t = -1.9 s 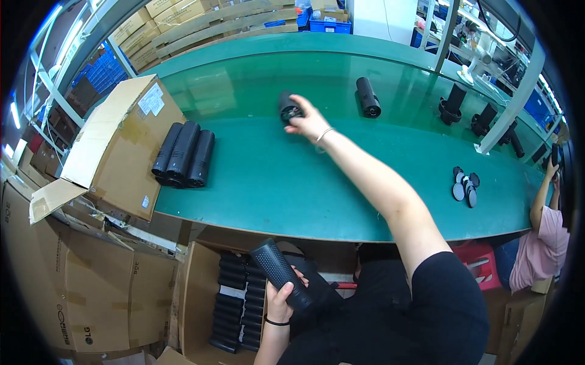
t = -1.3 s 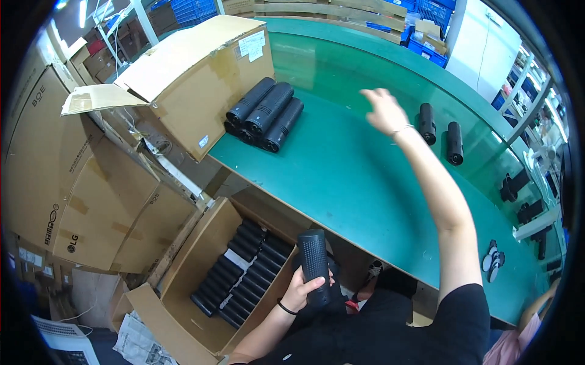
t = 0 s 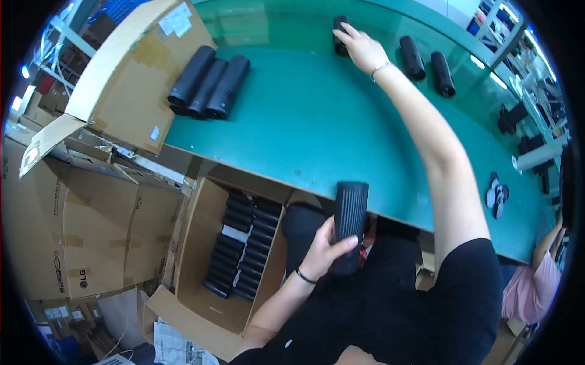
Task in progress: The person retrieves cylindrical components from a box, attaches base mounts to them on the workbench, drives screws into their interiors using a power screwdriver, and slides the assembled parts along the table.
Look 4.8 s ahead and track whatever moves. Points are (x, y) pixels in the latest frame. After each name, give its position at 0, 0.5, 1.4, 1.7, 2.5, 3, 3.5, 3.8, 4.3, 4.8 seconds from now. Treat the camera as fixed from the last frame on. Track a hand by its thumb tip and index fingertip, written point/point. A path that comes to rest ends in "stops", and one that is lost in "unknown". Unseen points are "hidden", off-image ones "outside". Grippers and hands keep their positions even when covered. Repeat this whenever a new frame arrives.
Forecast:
black perforated cylinder: (349, 226) (394, 235) (381, 207) (389, 207) (378, 205) (368, 209) (381, 208) (376, 207) hidden hidden
black cylindrical housing: (341, 36) (366, 42) stops
left hand: (355, 240)/(352, 220) (402, 236)/(400, 224) (384, 247)/(374, 234) (399, 243)/(376, 229) (385, 243)/(373, 226) (373, 251)/(359, 230) (388, 247)/(376, 231) (385, 241)/(369, 221) (396, 237)/(391, 222) (394, 240)/(374, 226)
right hand: (350, 49)/(334, 36) (376, 216)/(373, 212) (358, 244)/(342, 233) (366, 228)/(362, 225) (351, 223)/(347, 219) (351, 223)/(350, 219) (354, 222)/(352, 217) (351, 220)/(349, 215) (354, 215)/(359, 211) (359, 218)/(357, 214)

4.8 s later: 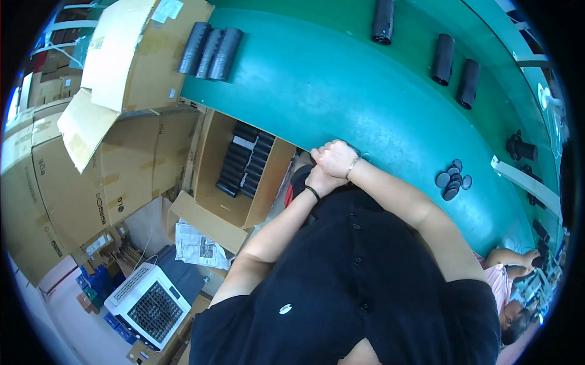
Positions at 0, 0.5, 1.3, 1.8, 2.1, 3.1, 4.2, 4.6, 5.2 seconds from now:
black perforated cylinder: hidden hidden (349, 156) (344, 152) (341, 152) (305, 152) (303, 123) (330, 107) (317, 109)
left hand: (349, 180)/(340, 163) (346, 184)/(344, 166) (339, 185)/(339, 169) (336, 184)/(336, 164) (342, 185)/(337, 165) (316, 171)/(303, 159) (317, 133)/(312, 129) (344, 115)/(337, 110) (334, 117)/(326, 117)
right hand: (321, 159)/(322, 155) (321, 163)/(322, 157) (319, 163)/(319, 158) (307, 156)/(307, 152) (316, 161)/(315, 157) (416, 94)/(421, 81) (440, 90)/(444, 81) (492, 76)/(492, 75) (492, 39)/(500, 37)

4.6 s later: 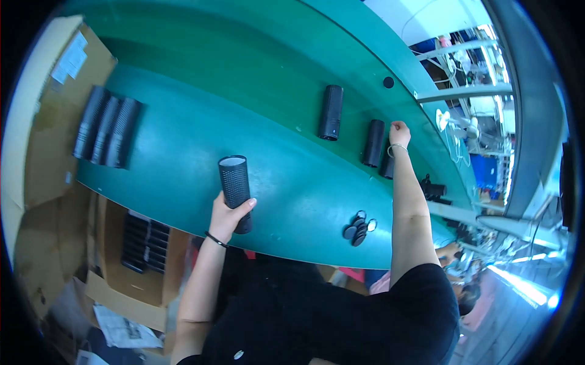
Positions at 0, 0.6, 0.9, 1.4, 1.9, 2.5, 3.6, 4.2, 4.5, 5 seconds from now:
black perforated cylinder: (237, 193) (224, 197) (226, 199) (243, 196) (230, 181) (282, 197) (259, 198) (380, 250) (381, 263) (359, 231)
small round black cap: (388, 82) (388, 82) (387, 80) (350, 153) hidden hidden hidden hidden hidden hidden
black corded power screwdriver: hidden hidden hidden hidden hidden (528, 118) (546, 207) (428, 315) (401, 259) (368, 239)
left hand: (253, 201)/(243, 194) (245, 207)/(232, 202) (247, 208)/(238, 203) (259, 203)/(248, 198) (219, 167)/(242, 176) (288, 195)/(286, 186) (275, 207)/(267, 178) (363, 281)/(391, 248) (379, 278)/(403, 240) (367, 233)/(375, 205)
right hand: (393, 125)/(392, 124) (394, 83)/(402, 79) (388, 84)/(394, 81) (381, 160)/(368, 156) (332, 235)/(333, 230) (385, 224)/(391, 217) unknown

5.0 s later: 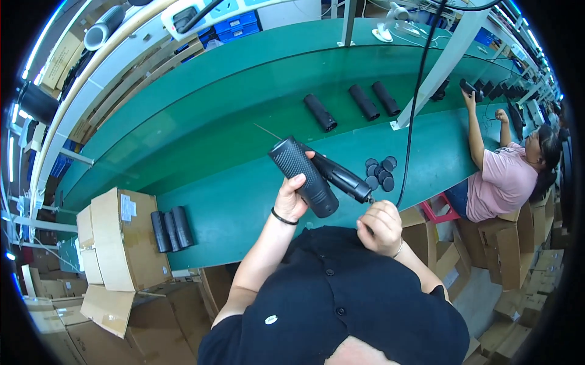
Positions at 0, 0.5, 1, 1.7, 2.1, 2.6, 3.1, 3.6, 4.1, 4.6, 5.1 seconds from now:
black perforated cylinder: (304, 177) (320, 177) (291, 187) (317, 206) (321, 208) (326, 203) (324, 203) (323, 204) (323, 205) (325, 206) (318, 205)
black corded power screwdriver: (339, 176) (360, 176) (419, 158) (371, 204) (366, 202) (364, 197) (364, 195) (363, 195) (362, 194) (356, 203) (355, 202)
left hand: (301, 174)/(309, 153) (314, 169)/(329, 153) (303, 185)/(289, 171) (325, 213)/(319, 195) (326, 215)/(321, 194) (332, 212)/(327, 191) (330, 212)/(326, 191) (329, 212)/(325, 193) (330, 213)/(326, 193) (329, 214)/(327, 193) (330, 214)/(318, 191)
right hand: (360, 221)/(364, 219) (342, 195)/(350, 143) (441, 150)/(437, 127) (352, 211)/(361, 184) (343, 207)/(349, 185) (341, 199)/(347, 181) (342, 195)/(348, 177) (341, 195)/(347, 177) (339, 194)/(344, 177) (331, 203)/(335, 189) (335, 205)/(338, 189)

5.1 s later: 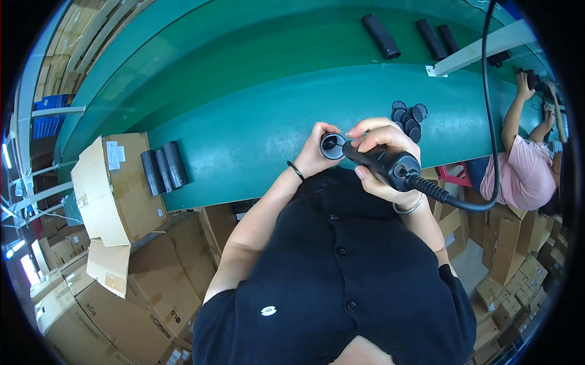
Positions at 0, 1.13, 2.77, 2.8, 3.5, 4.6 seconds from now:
black corded power screwdriver: (384, 163) (399, 146) (397, 140) (397, 140) (393, 145) (403, 145)
left hand: (345, 159)/(334, 129) (349, 156)/(346, 129) stops
right hand: (360, 168)/(369, 149) (375, 147)/(383, 128) (375, 139)/(385, 120) (375, 140)/(384, 120) (371, 150)/(377, 133) (375, 146)/(384, 130)

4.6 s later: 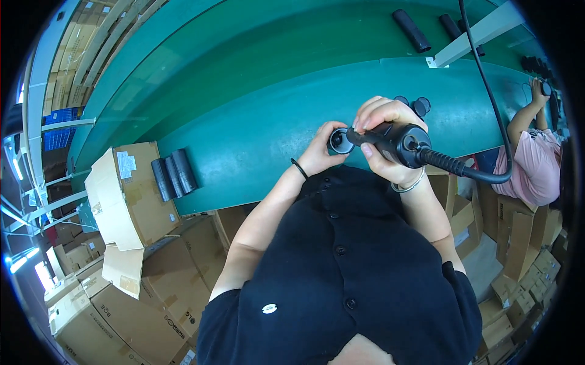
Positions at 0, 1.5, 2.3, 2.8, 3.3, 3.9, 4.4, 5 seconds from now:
black perforated cylinder: (340, 141) (341, 139) (341, 140) (338, 137) (335, 136) (331, 136) (334, 131) (333, 130)
black corded power screwdriver: (392, 142) (387, 136) (385, 136) (376, 135) (389, 144) (396, 141) (380, 125) (376, 120)
left hand: (346, 155)/(345, 127) (346, 154)/(344, 126) (346, 155)/(345, 128) (346, 149)/(343, 122) (344, 155)/(339, 123) (342, 151)/(335, 123) (346, 143)/(338, 115) (346, 143)/(338, 115)
right hand: (363, 145)/(371, 128) (361, 142)/(365, 123) (361, 141)/(364, 122) (347, 141)/(351, 128) (362, 153)/(368, 130) (369, 147)/(375, 126) (351, 129)/(355, 111) (348, 126)/(351, 106)

